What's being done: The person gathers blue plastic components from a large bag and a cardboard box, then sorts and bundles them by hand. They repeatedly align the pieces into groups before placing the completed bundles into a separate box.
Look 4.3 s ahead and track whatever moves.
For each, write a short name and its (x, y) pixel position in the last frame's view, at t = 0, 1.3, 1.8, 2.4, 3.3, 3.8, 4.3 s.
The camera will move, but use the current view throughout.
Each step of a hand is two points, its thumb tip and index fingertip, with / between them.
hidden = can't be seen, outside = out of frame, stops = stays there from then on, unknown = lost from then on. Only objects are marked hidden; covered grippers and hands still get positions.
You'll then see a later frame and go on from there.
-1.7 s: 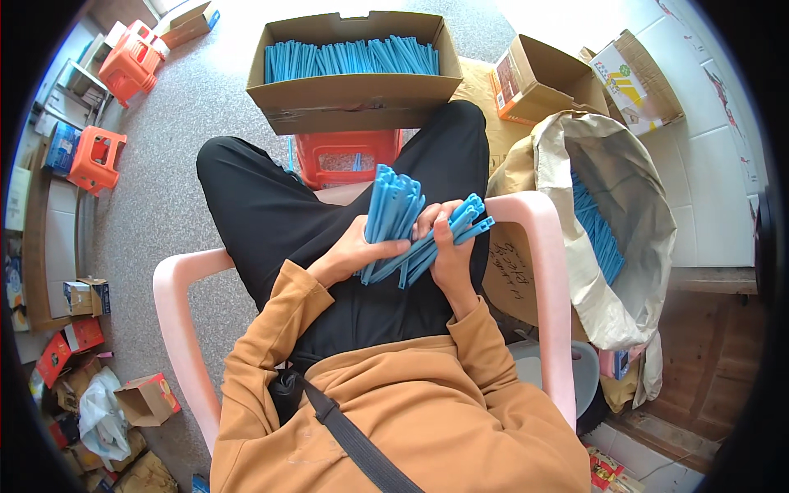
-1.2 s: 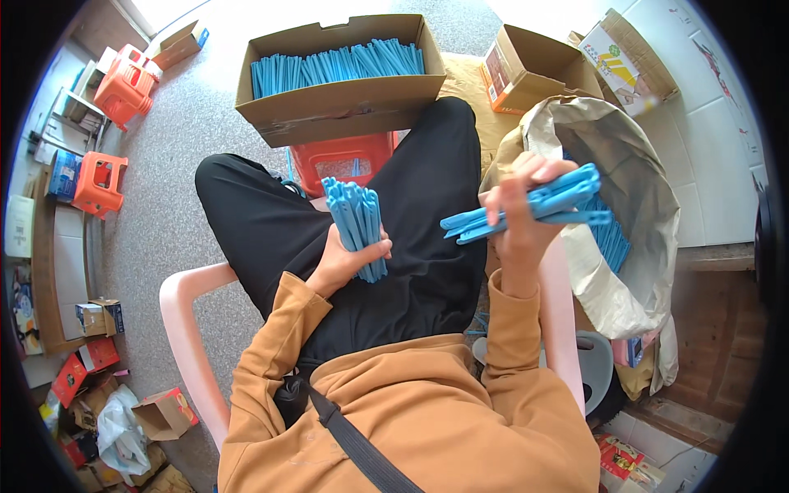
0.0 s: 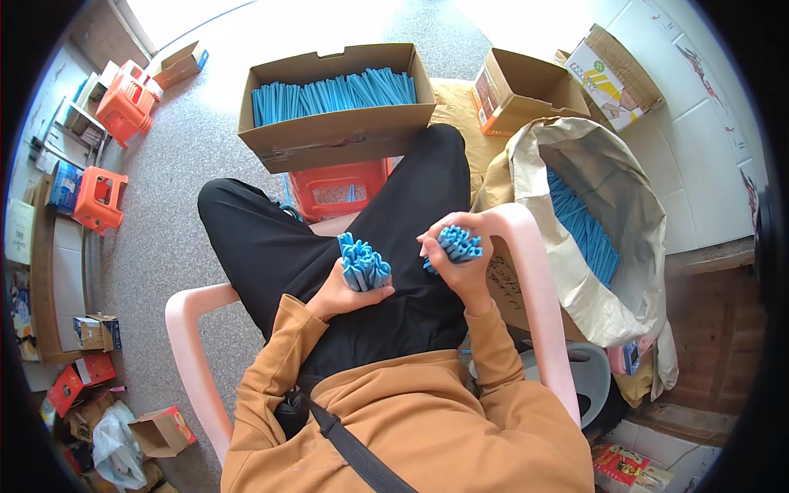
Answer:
bundle of blue plastic sticks: (364, 265) (334, 265) (337, 248) (245, 234) (280, 243) (315, 248) (362, 293)
bundle of blue plastic sticks: (454, 246) (398, 273) (395, 276) (431, 283) (440, 273) (392, 276) (438, 298)
left hand: (390, 292)/(383, 283) (349, 292)/(343, 266) (345, 287)/(343, 268) (278, 263)/(272, 251) (311, 275)/(304, 258) (357, 277)/(350, 259) (391, 302)/(380, 286)
right hand: (426, 242)/(445, 224) (362, 288)/(369, 276) (363, 289)/(366, 277) (419, 289)/(433, 282) (400, 273)/(415, 263) (369, 290)/(376, 277) (397, 299)/(396, 293)

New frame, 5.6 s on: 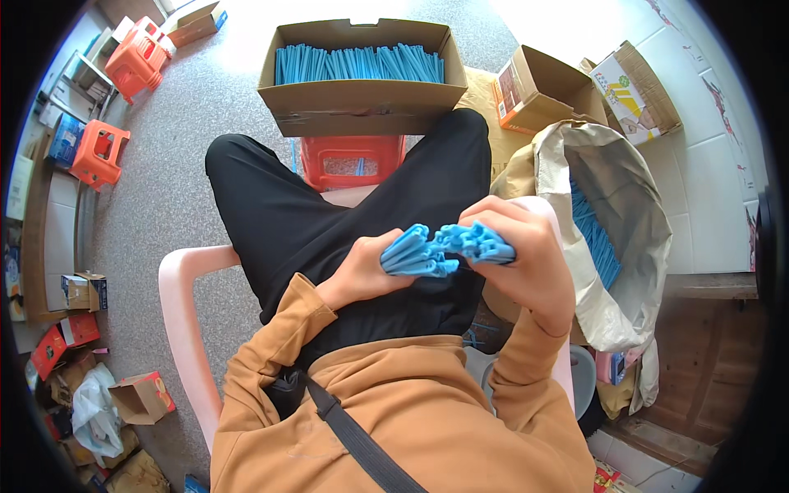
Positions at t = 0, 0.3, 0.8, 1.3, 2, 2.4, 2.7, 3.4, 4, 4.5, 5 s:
bundle of blue plastic sticks: (415, 254) (414, 257) (409, 274) (365, 298) (374, 256) (382, 270) (391, 258) (396, 231) (384, 224) (347, 217) (367, 261)
bundle of blue plastic sticks: (478, 243) (464, 246) (471, 267) (409, 279) (396, 284) (410, 251) (426, 238) (471, 195) (474, 165) (459, 212) (474, 242)
left hand: (416, 278)/(409, 256) (415, 281)/(411, 257) (412, 282)/(407, 262) (386, 292)/(383, 271) (394, 292)/(390, 270) (398, 296)/(410, 261) (404, 285)/(412, 252) (406, 266)/(408, 240) (396, 256)/(391, 241) (379, 238)/(366, 225) (388, 276)/(377, 269)
right hand: (462, 263)/(458, 237) (445, 266)/(447, 244) (457, 293)/(448, 266) (413, 306)/(405, 268) (399, 298)/(394, 262) (411, 277)/(401, 245) (430, 257)/(426, 231) (443, 186)/(445, 178) (490, 128)/(492, 125) (433, 192)/(440, 190) (424, 237)/(433, 230)

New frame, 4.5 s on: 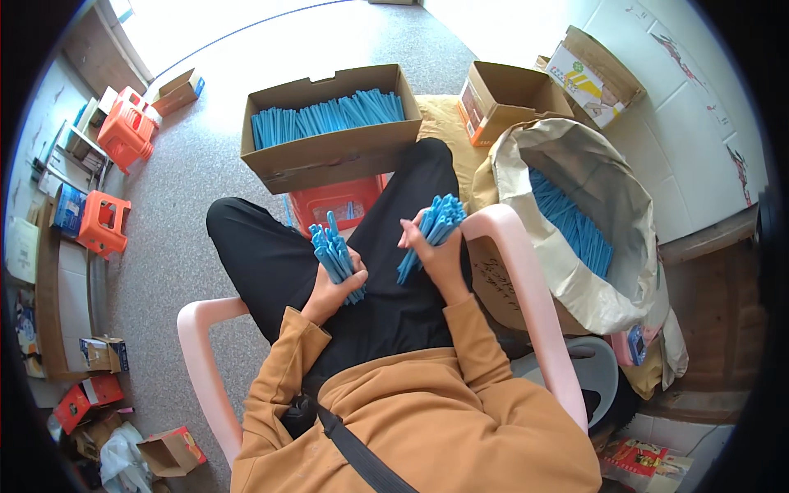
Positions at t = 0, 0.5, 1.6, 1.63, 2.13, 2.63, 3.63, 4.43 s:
bundle of blue plastic sticks: (335, 256) (359, 292) (373, 312) (373, 311) (369, 293) (366, 279) (369, 273) (354, 263)
bundle of blue plastic sticks: (432, 233) (449, 258) (433, 323) (427, 322) (405, 308) (395, 296) (368, 239) (472, 170)
left hand: (367, 270)/(354, 261) (381, 303)/(369, 298) (379, 323)/(379, 308) (379, 321)/(377, 307) (383, 314)/(380, 299) (383, 308)/(377, 295) (382, 295)/(382, 280) (378, 289)/(374, 275)
right hand: (404, 220)/(411, 218) (403, 262)/(409, 254) (397, 320)/(398, 304) (397, 316)/(398, 301) (398, 301)/(390, 285) (396, 293)/(384, 277) (379, 257)/(350, 213) (418, 181)/(436, 127)

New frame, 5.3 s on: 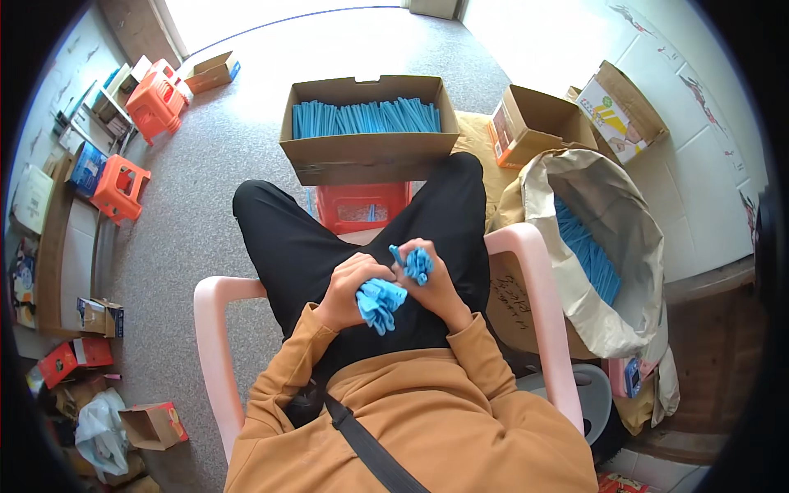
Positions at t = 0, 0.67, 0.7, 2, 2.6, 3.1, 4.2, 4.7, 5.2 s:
bundle of blue plastic sticks: (380, 303) (338, 317) (341, 319) (308, 249) (367, 257) hidden hidden hidden hidden
bundle of blue plastic sticks: (415, 264) (364, 269) (365, 281) (370, 280) (495, 247) (419, 309) (416, 318) (403, 306) (432, 294)
left hand: (394, 291)/(389, 277) (366, 307)/(354, 294) (367, 310)/(355, 297) (353, 265)/(345, 258) (391, 265)/(388, 273) (422, 291)/(439, 282) (414, 297)/(433, 300) (416, 306)/(438, 315) (420, 289)/(424, 310)
right hand: (395, 268)/(404, 248) (373, 288)/(351, 272) (373, 293)/(349, 280) (384, 297)/(377, 282) (448, 264)/(456, 252) (407, 327)/(412, 324) (400, 322)/(399, 305) (401, 312)/(391, 263) (413, 313)/(412, 260)

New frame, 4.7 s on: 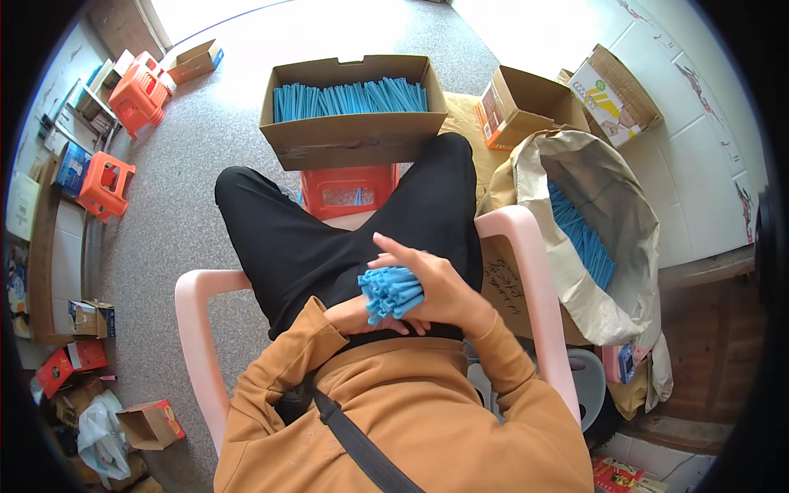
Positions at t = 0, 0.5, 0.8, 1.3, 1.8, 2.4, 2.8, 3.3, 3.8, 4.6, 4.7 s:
bundle of blue plastic sticks: (392, 293) (421, 280) (473, 274) hidden hidden (497, 257) (488, 257) (482, 199) (385, 67) hidden hidden
left hand: (406, 293)/(429, 302) (409, 274)/(414, 296) (395, 253)/(416, 247) (492, 288)/(497, 286) (474, 298)/(488, 292) (381, 322)/(384, 338) (404, 294)/(414, 299) (376, 335)/(402, 288) (370, 332)/(406, 283) (433, 324)/(449, 312) (434, 327)/(450, 317)
right hand: (390, 300)/(378, 249) (402, 301)/(400, 245) (423, 289)/(446, 237) (411, 318)/(420, 262) (401, 311)/(405, 266) (494, 253)/(510, 199) (477, 256)/(494, 195) (469, 194)/(476, 167) (375, 54)/(387, 52) (330, 106)/(356, 86) (355, 105)/(372, 83)

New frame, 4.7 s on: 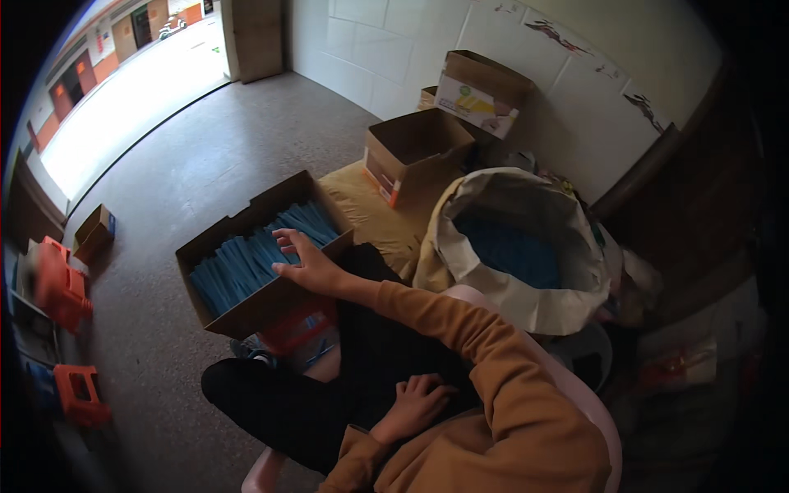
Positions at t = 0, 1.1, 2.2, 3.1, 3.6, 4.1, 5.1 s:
left hand: (448, 404)/(456, 390) (455, 381)/(465, 385) (453, 253)/(450, 251) (456, 247)/(451, 233) (449, 258)/(445, 248) (454, 274)/(447, 261) (453, 277)/(448, 255)
right hand: (281, 262)/(283, 229) (472, 255)/(471, 247) (474, 280)/(471, 278) (533, 273)/(533, 272) (526, 288)/(533, 283) (505, 298)/(512, 294) (500, 291)/(506, 293)

